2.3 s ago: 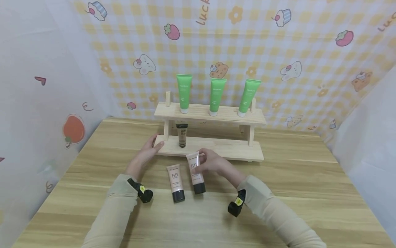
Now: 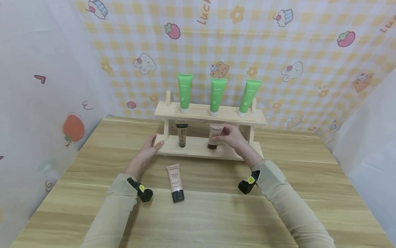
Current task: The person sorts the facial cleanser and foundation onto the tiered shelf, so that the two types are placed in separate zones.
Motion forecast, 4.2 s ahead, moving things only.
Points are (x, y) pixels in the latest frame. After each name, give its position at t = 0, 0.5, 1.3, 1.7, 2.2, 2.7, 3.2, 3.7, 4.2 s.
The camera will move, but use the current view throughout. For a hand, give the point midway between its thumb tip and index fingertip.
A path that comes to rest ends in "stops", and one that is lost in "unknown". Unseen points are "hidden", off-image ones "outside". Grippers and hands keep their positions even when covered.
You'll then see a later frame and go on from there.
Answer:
pink BB cream tube with black cap: (176, 183) (176, 183) (176, 183) (176, 183) (176, 183) (174, 183) (181, 182) (194, 180) (213, 176)
right hand: (212, 134) (214, 135) (205, 157) (189, 168) (175, 177) (169, 180) (177, 178) (190, 175) (209, 173)

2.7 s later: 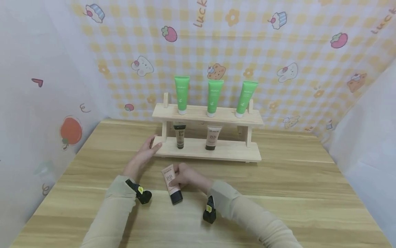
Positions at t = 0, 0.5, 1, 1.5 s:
pink BB cream tube with black cap: (172, 185) (180, 183) (192, 181) (212, 177)
right hand: (167, 182) (175, 179) (188, 177) (207, 174)

